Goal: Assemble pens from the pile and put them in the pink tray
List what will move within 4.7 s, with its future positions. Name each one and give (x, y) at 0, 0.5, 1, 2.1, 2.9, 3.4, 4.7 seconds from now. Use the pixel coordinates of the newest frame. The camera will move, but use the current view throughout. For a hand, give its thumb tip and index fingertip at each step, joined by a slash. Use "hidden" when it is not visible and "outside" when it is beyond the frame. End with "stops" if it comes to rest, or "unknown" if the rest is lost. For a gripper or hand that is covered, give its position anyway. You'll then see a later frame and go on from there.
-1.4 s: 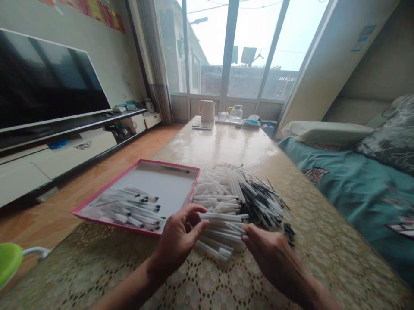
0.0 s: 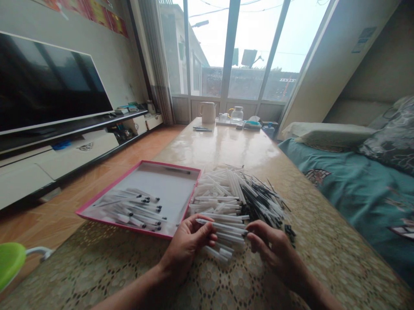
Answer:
white pen with black tip: (222, 226) (223, 227) (222, 227) (221, 226) (221, 223) (218, 218) hidden
left hand: (215, 225)/(213, 225) (216, 225)/(213, 225) (216, 225)/(213, 224) (213, 223)/(211, 223) (213, 223)/(211, 221) (214, 221)/(203, 200) unknown
right hand: (250, 233)/(251, 245) (250, 233)/(251, 246) (248, 235)/(246, 238) (251, 235)/(249, 235) (265, 222)/(264, 228) (278, 209)/(279, 211) (272, 216)/(271, 216)

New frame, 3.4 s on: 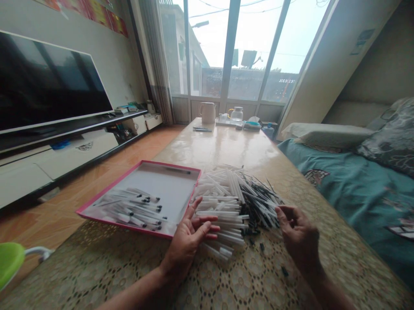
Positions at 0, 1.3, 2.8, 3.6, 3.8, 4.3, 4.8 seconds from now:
white pen with black tip: (219, 218) hidden (138, 188) stops
white pen with black tip: hidden hidden (233, 233) (231, 248) (231, 249) (223, 217) (223, 217)
right hand: (278, 209)/(278, 211) (271, 215)/(270, 216) (250, 240)/(250, 236) (237, 254)/(243, 262) (235, 256)/(244, 260) (255, 230)/(260, 240) (248, 233)/(247, 240)

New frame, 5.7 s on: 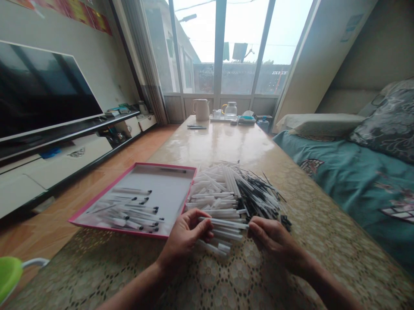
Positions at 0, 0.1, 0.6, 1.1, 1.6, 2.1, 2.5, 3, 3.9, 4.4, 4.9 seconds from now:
white pen with black tip: (224, 223) (223, 223) (223, 222) (222, 222) (223, 221) (223, 222) (223, 221) (223, 221) (219, 222) (176, 193) (145, 173)
left hand: (214, 220)/(211, 222) (213, 219)/(209, 224) (213, 218)/(208, 224) (213, 218)/(209, 223) (213, 218)/(209, 223) (213, 219)/(209, 224) (212, 217)/(208, 223) (213, 217)/(208, 222) (220, 229)/(221, 216) unknown
right hand: (249, 226)/(255, 244) (248, 227)/(253, 242) (248, 227)/(250, 233) (249, 226)/(251, 236) (248, 227)/(248, 231) (247, 226)/(247, 233) (257, 216)/(256, 217) (249, 224)/(250, 231) (269, 205)/(270, 205) (270, 207)/(269, 207) (250, 246)/(254, 245)

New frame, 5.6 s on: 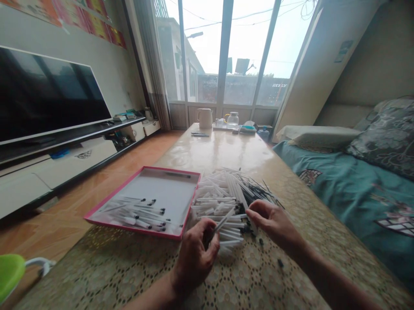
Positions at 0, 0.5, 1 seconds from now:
white pen with black tip: (223, 222) (226, 227) (227, 233)
left hand: (218, 232)/(219, 234) (216, 238)/(223, 233) (224, 244)/(225, 237)
right hand: (246, 210)/(250, 219) (235, 181)/(234, 185) (241, 241)/(241, 248)

